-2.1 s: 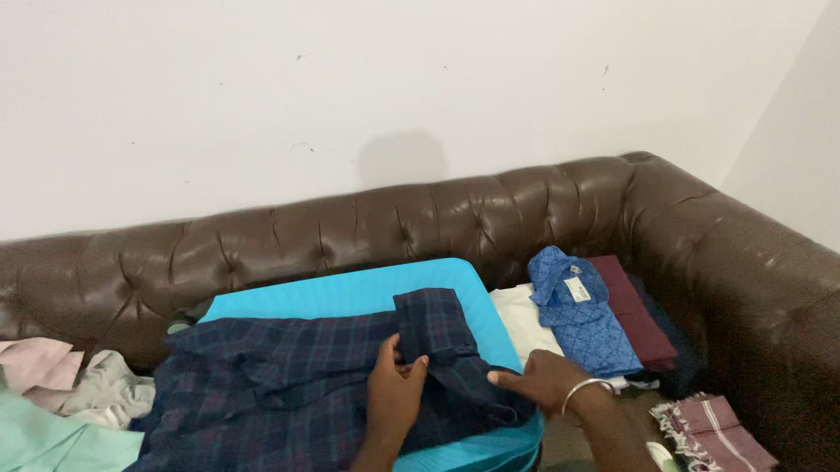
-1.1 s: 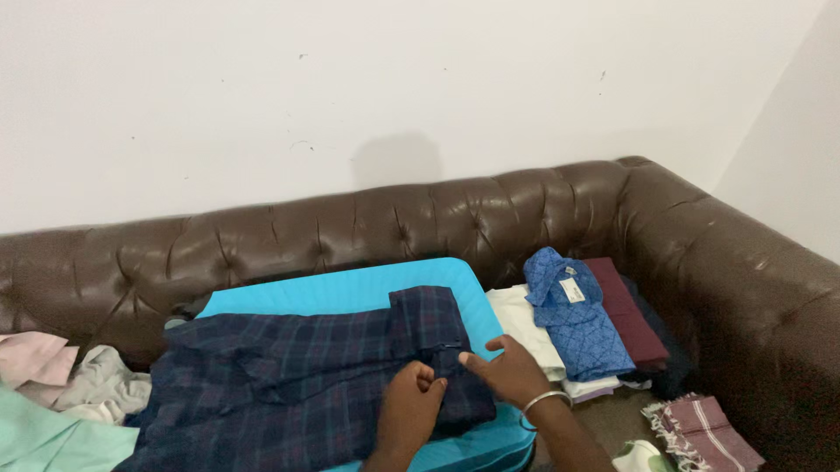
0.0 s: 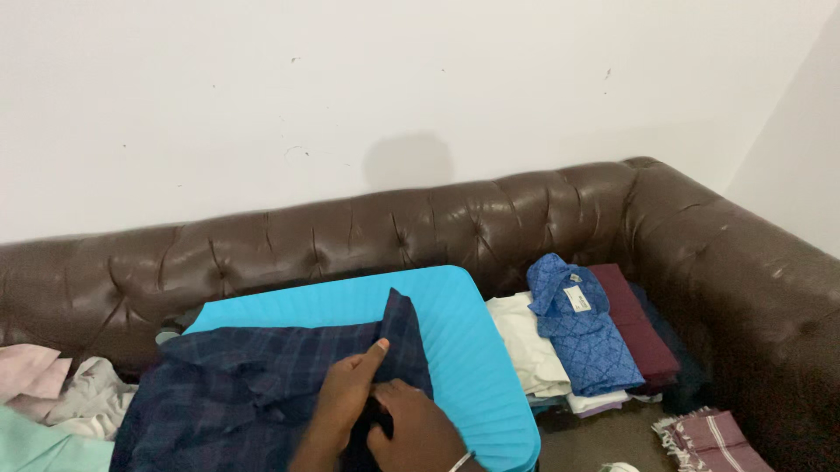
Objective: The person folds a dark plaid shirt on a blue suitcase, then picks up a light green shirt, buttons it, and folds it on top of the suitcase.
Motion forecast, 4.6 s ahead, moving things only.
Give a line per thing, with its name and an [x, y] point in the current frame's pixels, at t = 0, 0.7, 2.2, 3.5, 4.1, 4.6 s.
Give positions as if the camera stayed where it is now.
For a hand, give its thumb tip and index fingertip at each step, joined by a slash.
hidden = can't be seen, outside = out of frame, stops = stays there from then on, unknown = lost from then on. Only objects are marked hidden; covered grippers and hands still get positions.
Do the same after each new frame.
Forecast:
dark plaid shirt: [276, 391] [249, 424] [255, 409] [288, 398] [339, 402] [332, 400]
left hand: [384, 343]/[386, 370] [338, 357]/[325, 349] [329, 344]/[306, 339] [361, 328]/[350, 324] [343, 333]/[331, 325] [298, 319]/[294, 328]
right hand: [373, 430]/[368, 401] [349, 438]/[361, 382] [359, 397]/[375, 366] [366, 409]/[382, 351] [397, 377]/[437, 330] [371, 418]/[388, 374]

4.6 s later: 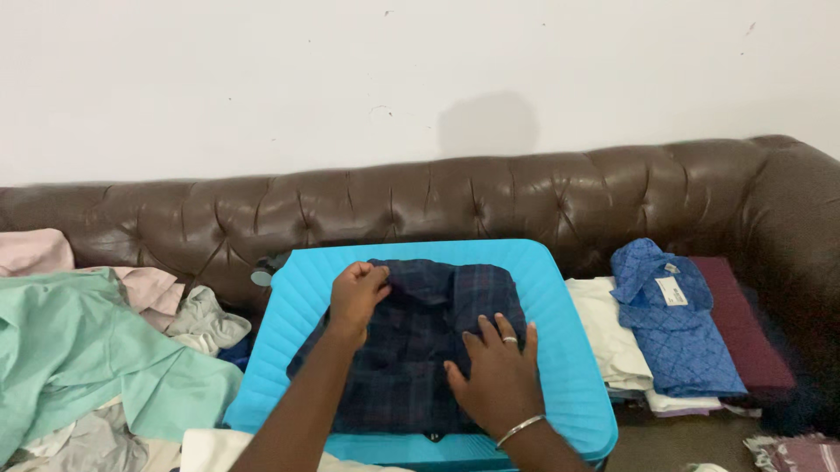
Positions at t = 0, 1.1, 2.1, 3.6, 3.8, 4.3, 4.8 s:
dark plaid shirt: [413, 347] [428, 338] [427, 344] [371, 313] [381, 311] [380, 313] [398, 305]
left hand: [386, 269]/[382, 277] [334, 326]/[306, 301] [446, 361]/[429, 321] [326, 330]/[317, 323] [344, 329]/[342, 299] [330, 307]/[338, 300] [356, 320]/[360, 343]
right hand: [450, 369]/[468, 333] [366, 384]/[370, 378] [494, 333]/[517, 337] [357, 387]/[363, 326] [390, 360]/[399, 314] [373, 397]/[363, 338] [366, 374]/[380, 314]

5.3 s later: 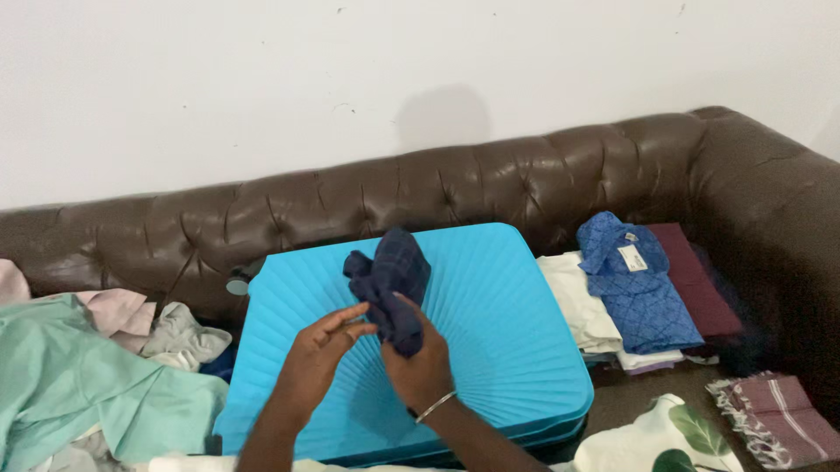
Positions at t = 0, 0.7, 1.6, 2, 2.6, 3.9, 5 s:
dark plaid shirt: [392, 286] [396, 339] [544, 253] [586, 301] [590, 280] hidden hidden
left hand: [356, 329]/[363, 312] [335, 313]/[324, 319] [540, 166]/[519, 167] [617, 267]/[594, 236] [617, 289]/[626, 280] [60, 395]/[50, 402] outside
right hand: [380, 340]/[390, 299] [433, 307]/[459, 305] [603, 277]/[605, 255] [611, 332]/[609, 335] [618, 317]/[618, 333] [270, 417]/[269, 403] [168, 445]/[163, 438]

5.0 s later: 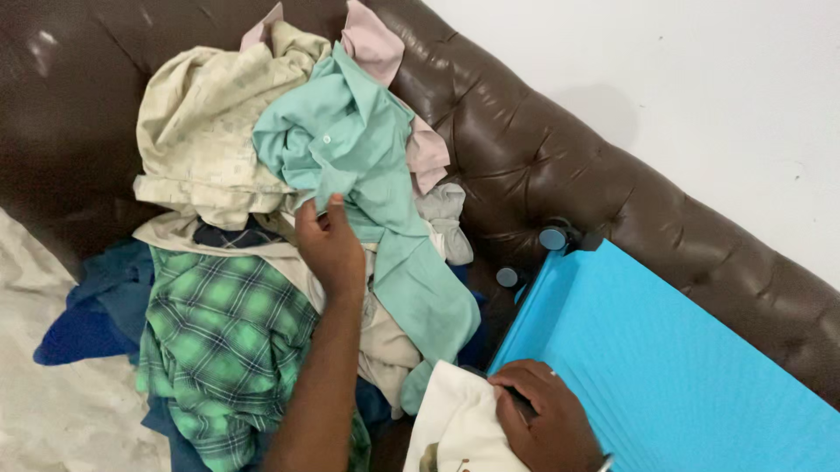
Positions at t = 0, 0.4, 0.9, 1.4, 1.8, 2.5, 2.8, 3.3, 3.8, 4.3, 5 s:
light green shirt: [361, 177] [460, 230] [742, 444] outside outside outside outside outside outside outside outside
left hand: [338, 199]/[331, 200] [661, 257]/[652, 250] outside outside outside outside outside outside outside outside outside
right hand: [500, 394]/[496, 381] [554, 333]/[572, 303] outside outside outside outside outside outside outside outside outside

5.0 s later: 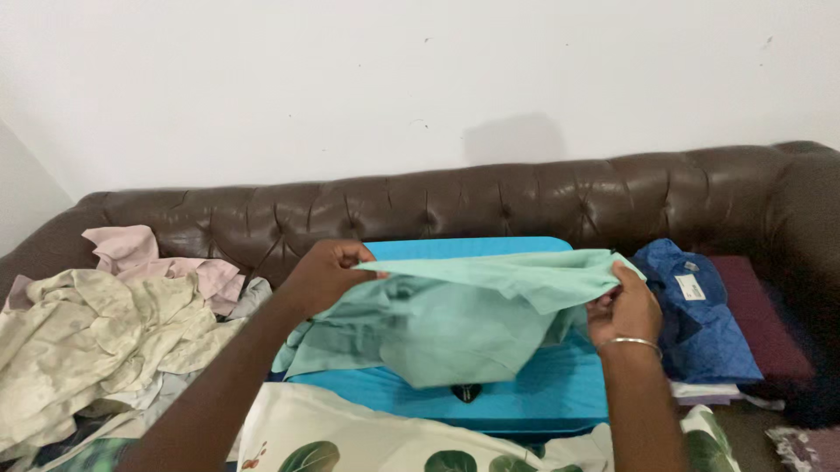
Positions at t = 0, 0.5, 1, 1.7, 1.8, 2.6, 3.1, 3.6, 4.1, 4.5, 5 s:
light green shirt: [440, 312] [432, 334] [432, 322] [437, 321] [435, 319] [398, 211] [415, 297] [422, 294] [430, 305] [436, 321] [456, 325]
left hand: [382, 277]/[371, 277] [405, 297]/[399, 304] [428, 321]/[423, 311] [335, 322]/[330, 293] [351, 325]/[348, 288] [321, 233]/[307, 224] [262, 309]/[242, 334] [432, 315]/[423, 302] [431, 355]/[427, 340] [467, 372]/[452, 382] [461, 303]/[456, 293]
right hand: [612, 264]/[613, 268] [524, 319]/[543, 327] [481, 314]/[473, 309] [514, 347]/[516, 331] [524, 351]/[531, 347] [564, 220]/[559, 215] [577, 292]/[571, 280] [556, 322]/[583, 311] [601, 295]/[603, 301] [649, 302]/[655, 312] [493, 320]/[508, 291]

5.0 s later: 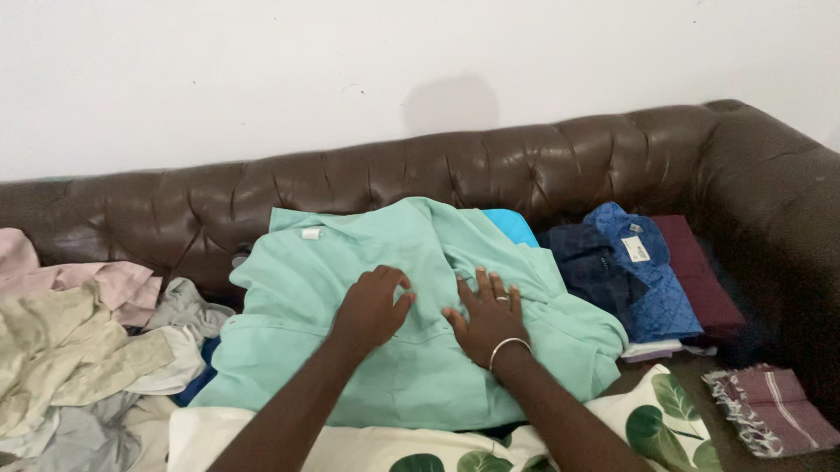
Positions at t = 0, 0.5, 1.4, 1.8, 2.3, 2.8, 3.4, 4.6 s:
light green shirt: [407, 321] [422, 314] [418, 332] [415, 332] [430, 335] [421, 327] [417, 342] [391, 334]
left hand: [411, 297]/[404, 286] [480, 212]/[487, 203] [450, 305]/[456, 287] [455, 325]/[469, 304] [313, 263]/[317, 252] [247, 242]/[222, 230] [330, 322]/[328, 294] [463, 321]/[463, 325]
right hand: [447, 311]/[461, 277] [454, 308]/[470, 277] [470, 312]/[478, 292] [488, 329]/[474, 303] [567, 306]/[567, 296] [563, 259]/[561, 251] [547, 318]/[536, 302] [498, 350]/[497, 340]

